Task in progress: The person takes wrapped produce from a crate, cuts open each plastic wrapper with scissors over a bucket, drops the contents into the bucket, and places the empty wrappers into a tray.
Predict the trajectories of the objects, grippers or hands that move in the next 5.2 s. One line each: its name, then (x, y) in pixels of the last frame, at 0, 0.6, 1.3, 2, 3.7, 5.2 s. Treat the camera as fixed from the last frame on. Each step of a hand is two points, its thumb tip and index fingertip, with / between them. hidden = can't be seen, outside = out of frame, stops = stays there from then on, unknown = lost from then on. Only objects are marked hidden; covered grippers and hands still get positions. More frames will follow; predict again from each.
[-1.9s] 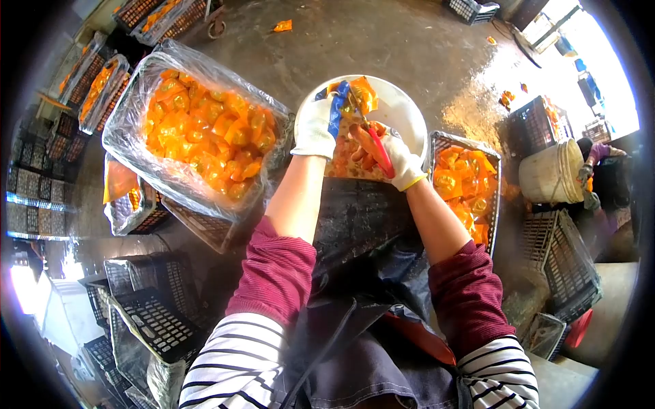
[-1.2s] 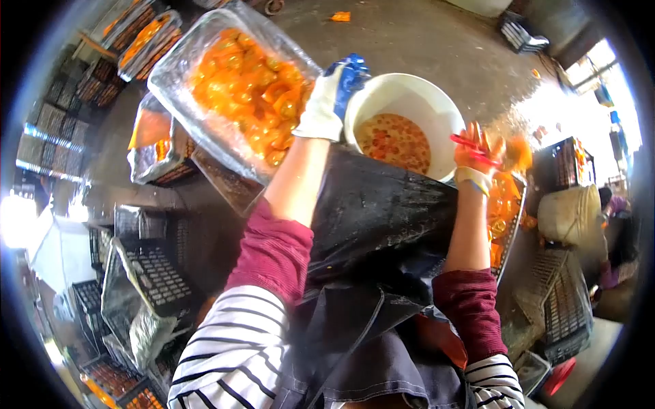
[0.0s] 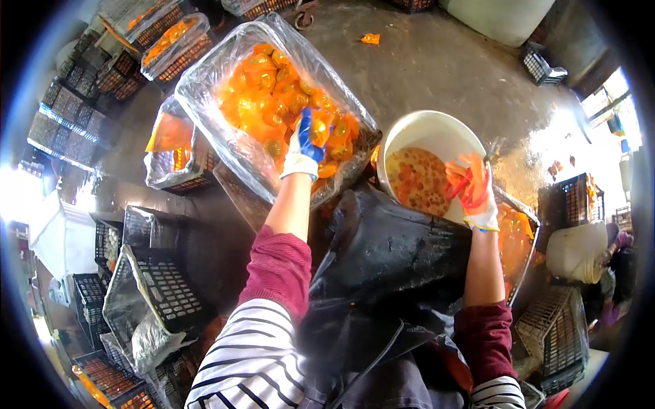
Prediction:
red-handled scissors: (473, 181) (446, 178) (444, 171) (445, 176) (508, 208) (486, 180)
orange plastic produce packet: (318, 128) (407, 117) (434, 134) (433, 139) (541, 203) hidden
left hand: (304, 110)/(316, 108) (400, 97)/(414, 102) (427, 110)/(435, 119) (444, 141)/(437, 133) (351, 121)/(359, 120) (338, 106)/(343, 103)
right hand: (479, 162)/(466, 156) (435, 182)/(435, 171) (436, 175)/(432, 170) (438, 176)/(434, 179) (529, 194)/(510, 178) (491, 164)/(475, 159)

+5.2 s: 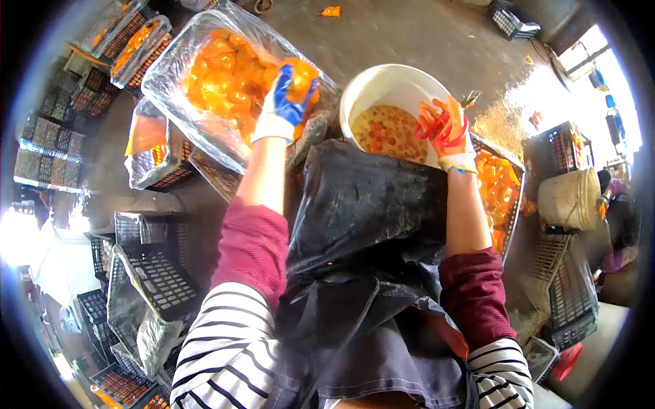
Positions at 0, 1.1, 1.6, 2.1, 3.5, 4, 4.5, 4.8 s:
red-handled scissors: (452, 120) (411, 114) (418, 116) (417, 116) (480, 144) (456, 123) (456, 121) (440, 118)
orange plastic produce packet: (298, 81) (396, 76) (409, 76) (403, 83) hidden hidden hidden hidden
orange plastic produce packet: hidden hidden hidden hidden hidden hidden (270, 108) (358, 67)
left hand: (288, 69)/(295, 67) (384, 63)/(391, 72) (401, 93)/(397, 85) (397, 90)/(393, 79) (312, 69)/(321, 68) (316, 136)/(305, 128) (251, 98)/(268, 94) (340, 49)/(355, 51)
right hand: (454, 102)/(438, 101) (401, 124)/(399, 120) (406, 112)/(402, 110) (405, 115)/(404, 116) (497, 130)/(475, 118) (474, 105)/(450, 99) (467, 109)/(451, 103) (441, 108)/(427, 104)

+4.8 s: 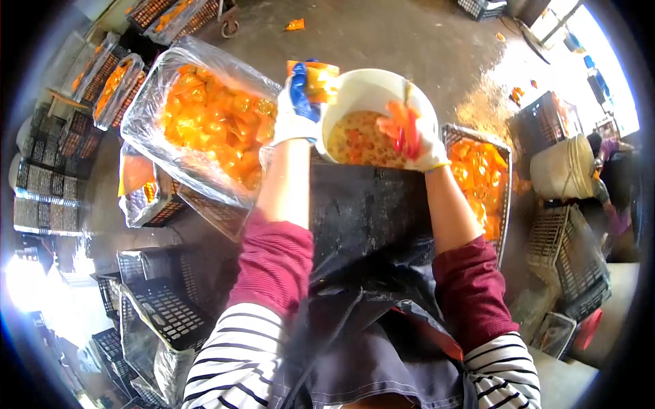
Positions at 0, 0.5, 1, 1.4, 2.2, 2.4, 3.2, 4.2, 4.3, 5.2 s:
red-handled scissors: (407, 118) (380, 128) (460, 136) (436, 120) (401, 126) (389, 120) (390, 121) (383, 130) (383, 127) (385, 125)
orange plastic produce packet: (316, 82) (347, 93) hidden hidden hidden hidden hidden hidden hidden hidden
orange plastic produce packet: hidden hidden hidden hidden (282, 82) (332, 69) (370, 83) (366, 102) (365, 101) (367, 96)
left hand: (295, 68)/(312, 67) (323, 72)/(340, 74) (275, 90)/(283, 90) (271, 123)/(265, 127) (267, 78)/(279, 78) (323, 65)/(324, 70) (355, 97)/(360, 80) (344, 101)/(341, 100) (340, 95)/(340, 95) (353, 86)/(353, 82)
right hand: (406, 107)/(393, 105) (369, 130)/(369, 129) (476, 117)/(453, 107) (452, 100)/(425, 90) (391, 120)/(385, 112) (380, 125)/(375, 116) (382, 121)/(381, 120) (381, 122)/(375, 120) (378, 128)/(376, 127) (384, 126)/(378, 127)

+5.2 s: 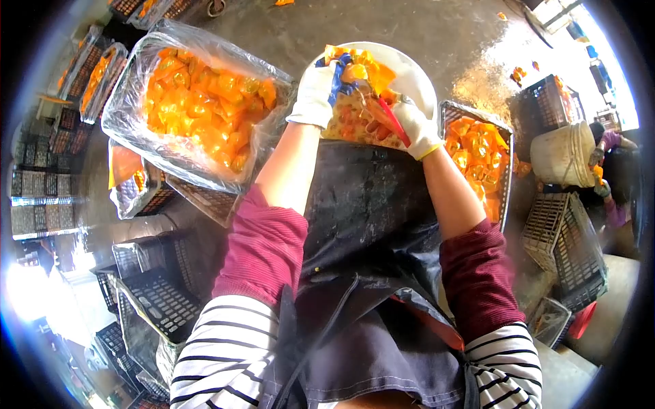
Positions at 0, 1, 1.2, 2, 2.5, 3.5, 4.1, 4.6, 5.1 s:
red-handled scissors: (380, 101) (448, 105) (430, 91) (419, 93) (381, 104) (375, 99) (377, 99) stops
orange plastic produce packet: hidden hidden hidden (242, 105) (316, 67) (341, 66) (355, 62) (363, 67) (360, 62)
left hand: (344, 59)/(344, 55) (233, 98)/(230, 95) (274, 88)/(259, 83) (218, 97)/(231, 87) (301, 43)/(314, 47) (314, 42)/(331, 47) (348, 69)/(348, 57) (350, 80)/(343, 66) (358, 57)/(356, 54)
right hand: (378, 103)/(372, 103) (470, 89)/(444, 79) (447, 71)/(417, 62) (426, 73)/(406, 69) (368, 110)/(365, 101) (366, 108)/(365, 101) (368, 99)/(368, 94) (371, 102)/(373, 97) (374, 96)/(370, 99)

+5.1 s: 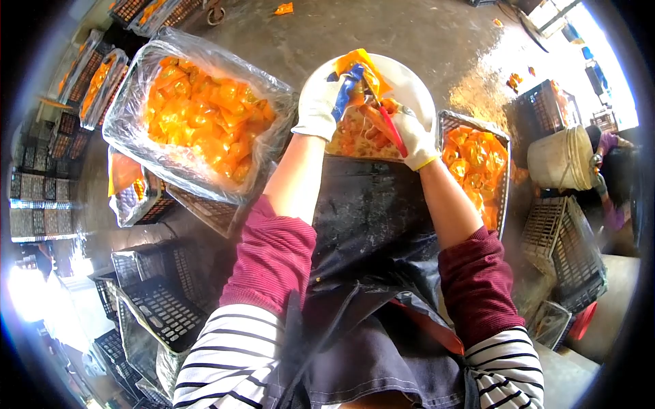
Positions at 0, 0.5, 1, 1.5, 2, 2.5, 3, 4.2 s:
red-handled scissors: (382, 109) (383, 109) (389, 106) (382, 108) (378, 106) (383, 113) (394, 107) (456, 124)
orange plastic produce packet: (361, 75) (360, 75) (371, 69) (360, 71) (359, 70) (362, 74) (373, 64) hidden
left hand: (359, 70)/(357, 66) (358, 71)/(356, 69) (362, 72)/(365, 69) (351, 76)/(347, 70) (352, 72)/(351, 66) (359, 71)/(358, 68) (366, 87)/(360, 73) (183, 103)/(170, 103)
right hand: (375, 109)/(371, 112) (375, 116)/(372, 116) (379, 119)/(378, 119) (371, 119)/(374, 116) (370, 114)/(365, 115) (372, 115)/(370, 110) (384, 105)/(382, 99) (468, 102)/(443, 88)

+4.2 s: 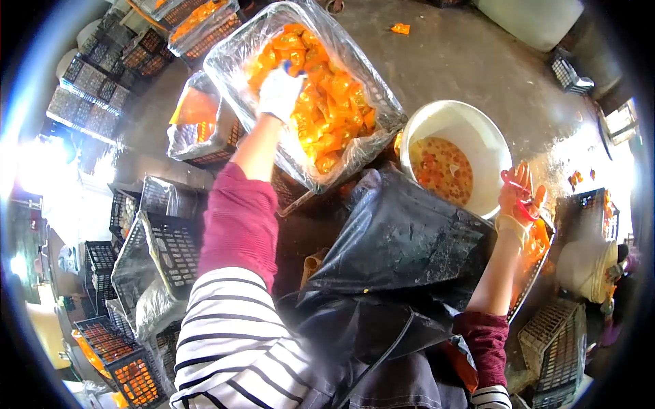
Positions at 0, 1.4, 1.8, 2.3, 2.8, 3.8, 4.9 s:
red-handled scissors: (526, 201) (514, 186) (508, 178) (499, 174) (503, 170) (502, 168) (483, 165)
orange plastic produce packet: hidden hidden hidden hidden (296, 97) (424, 106) (470, 118)
left hand: (303, 73)/(289, 67) (234, 113)/(227, 97) (328, 121)/(323, 96) (324, 131)/(312, 119) (280, 84)/(295, 83) (430, 113)/(421, 106) (466, 108)/(465, 107)
right hand: (542, 187)/(527, 167) (528, 167)/(510, 156) (518, 167)/(503, 156) (505, 158)/(494, 151) (500, 163)/(492, 153) (496, 170)/(488, 163) (474, 168)/(471, 164)

